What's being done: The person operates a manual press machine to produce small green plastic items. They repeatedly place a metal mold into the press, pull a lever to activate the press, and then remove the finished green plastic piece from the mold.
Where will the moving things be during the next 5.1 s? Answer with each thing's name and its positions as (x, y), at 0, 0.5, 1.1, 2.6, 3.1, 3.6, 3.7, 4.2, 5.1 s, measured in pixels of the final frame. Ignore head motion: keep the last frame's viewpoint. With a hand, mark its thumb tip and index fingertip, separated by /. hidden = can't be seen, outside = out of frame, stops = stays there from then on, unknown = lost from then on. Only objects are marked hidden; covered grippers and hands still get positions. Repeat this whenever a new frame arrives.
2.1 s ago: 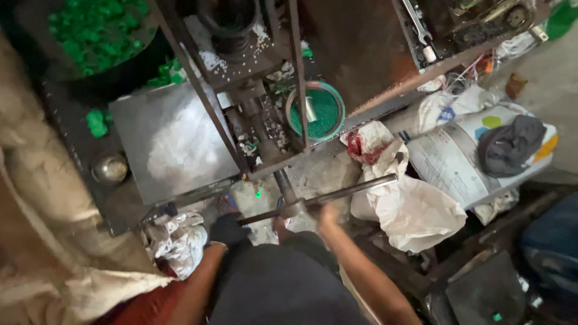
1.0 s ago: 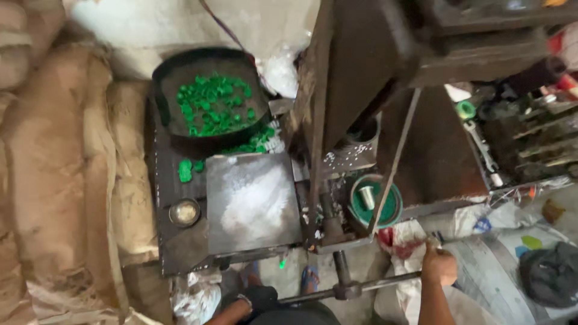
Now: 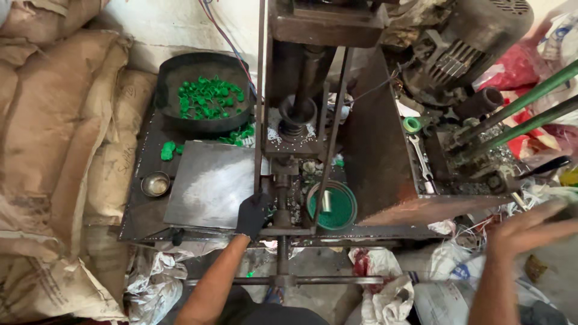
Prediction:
long green press lever: (528, 125) (528, 136) (539, 139) (529, 162) (528, 164) (528, 164) (526, 164) (523, 167) (556, 118)
right hand: (536, 202)/(542, 203) (539, 131)/(532, 139) (531, 131)/(539, 130) (541, 147)/(537, 151) (537, 146)/(534, 151) (536, 147)/(534, 153) (535, 147)/(534, 154) (532, 151)/(533, 158) (554, 176)/(559, 182)

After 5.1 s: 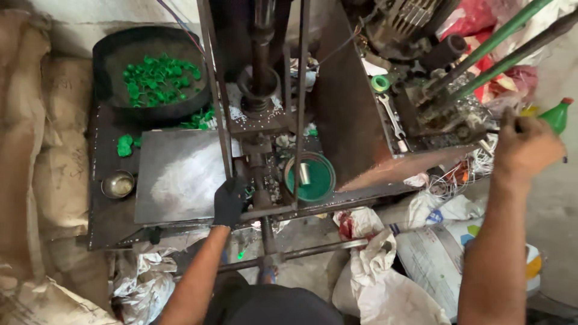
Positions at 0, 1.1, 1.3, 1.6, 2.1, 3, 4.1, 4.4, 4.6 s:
steel mold half with pins: (237, 147) hidden hidden hidden hidden hidden hidden (226, 147) (207, 148)
left hand: (241, 180)/(245, 181) (218, 280)/(216, 271) (221, 283)/(215, 279) (217, 279)/(210, 277) (202, 270)/(197, 271) (190, 219)/(197, 218) (251, 156)/(250, 149) (231, 160)/(221, 144) (213, 171)/(202, 150)
right hand: (511, 119)/(516, 123) (382, 222)/(367, 223) (371, 209)/(359, 215) (371, 209)/(364, 219) (375, 228)/(364, 237) (171, 268)/(185, 257) (280, 155)/(276, 158) (265, 157)/(266, 160) (267, 150)/(267, 151)

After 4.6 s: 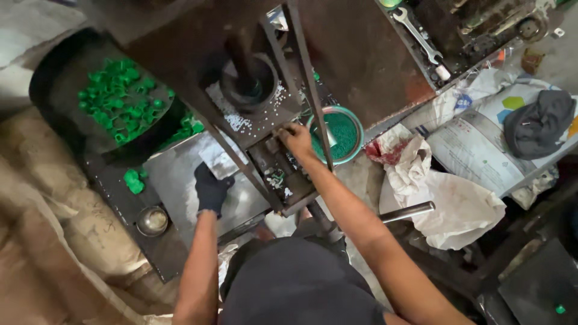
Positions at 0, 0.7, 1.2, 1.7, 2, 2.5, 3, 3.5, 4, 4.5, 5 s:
steel mold half with pins: (217, 161) (200, 209) (198, 211) (201, 209) (203, 209) (206, 208) (185, 212) (195, 198) (179, 198) (187, 205) (178, 206)
steel mold half with cavity: (225, 150) (209, 196) (207, 198) (208, 198) (210, 199) (212, 198) (185, 201) (196, 189) (181, 204) (190, 212) (181, 217)
left hand: (233, 178)/(210, 161) (219, 220)/(192, 211) (218, 222)/(189, 213) (220, 222)/(189, 211) (221, 221)/(189, 209) (225, 220)/(190, 212) (174, 231)/(178, 226) (193, 191)/(200, 189) (189, 214)/(163, 191) (191, 215)/(160, 197) (174, 190)/(165, 186)
right hand: (278, 130)/(277, 131) (263, 134)/(260, 130) (267, 131)/(268, 125) (311, 124)/(316, 119) (316, 132)/(325, 133) (237, 241)/(237, 236) (194, 232)/(195, 186) (197, 218)/(190, 169) (198, 227)/(200, 177) (194, 226)/(209, 183) (192, 232)/(190, 186)

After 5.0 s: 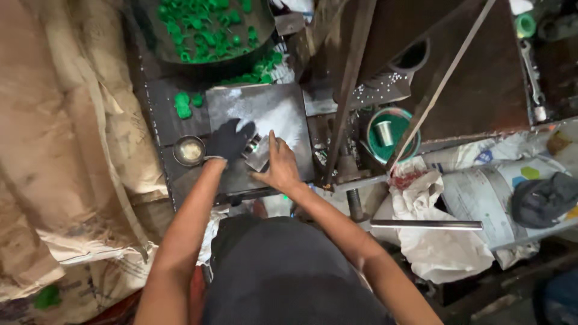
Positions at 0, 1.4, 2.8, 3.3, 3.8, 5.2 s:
steel mold half with pins: (246, 144) (244, 155) (248, 159) stops
steel mold half with cavity: (260, 155) (288, 142) stops
green plastic cap: hidden (259, 162) (327, 174) (323, 191) (329, 208) (320, 189)
left hand: (253, 128)/(237, 121) (251, 124)/(238, 133) (245, 133)/(234, 141) (246, 135)/(236, 142) stops
right hand: (253, 174)/(274, 130) (260, 171)/(267, 158) (341, 173)/(327, 177) (328, 205)/(329, 198) (330, 213)/(335, 211) (331, 193)/(316, 188)

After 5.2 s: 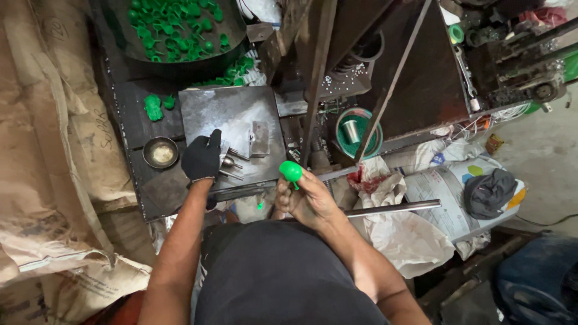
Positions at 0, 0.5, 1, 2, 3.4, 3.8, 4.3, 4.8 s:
steel mold half with pins: (222, 158) (224, 161) (224, 164) (226, 157) (226, 160) (227, 161) (230, 158) (248, 147)
steel mold half with cavity: (260, 139) (260, 139) (260, 139) (260, 139) (258, 142) (258, 140) (260, 157) (262, 156)
green plastic cap: (290, 171) (271, 179) (258, 183) hidden hidden hidden hidden hidden
left hand: (218, 132)/(209, 142) (218, 135)/(210, 144) (217, 137)/(210, 148) (220, 132)/(214, 141) (218, 146)/(209, 150) (218, 147)/(211, 149) (223, 140)/(214, 138) (239, 136)/(237, 131)
right hand: (300, 174)/(286, 171) (273, 174)/(272, 169) (252, 192)/(251, 180) (269, 203)/(267, 192) (259, 159)/(267, 116) (271, 157)/(257, 122) (260, 180)/(259, 138) (259, 177)/(279, 139)

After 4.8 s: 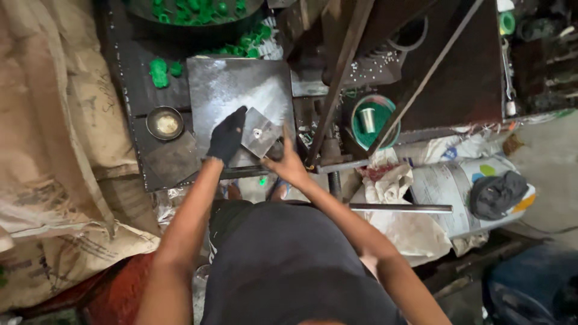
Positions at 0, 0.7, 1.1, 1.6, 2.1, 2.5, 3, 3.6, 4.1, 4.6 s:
metal T-bar screw handle: (348, 207) (348, 207) (348, 207) (348, 207) (348, 207) (348, 207) (348, 207) (351, 216) (326, 207) (333, 212)
steel mold half with pins: (253, 129) (259, 118) (284, 91) (299, 86) (306, 80) (314, 92) (307, 91) (299, 90) stops
steel mold half with cavity: (267, 140) (274, 129) (297, 100) (314, 83) (319, 87) hidden hidden hidden hidden hidden
left hand: (244, 116)/(243, 110) (280, 143)/(242, 116) (301, 112)/(267, 88) (301, 104)/(282, 69) (309, 100)/(299, 72) (318, 96)/(308, 78) (309, 96)/(305, 89) (249, 169)/(250, 165) (250, 215)/(247, 216) (279, 225)/(273, 211)
right hand: (262, 162)/(287, 124) (346, 141)/(349, 135) (345, 144)/(347, 137) (344, 143)/(346, 137) (343, 143)/(344, 137) (339, 144)/(341, 138) (345, 141)/(348, 135) (373, 205)/(375, 198) (312, 202)/(300, 202) (462, 212)/(449, 200)

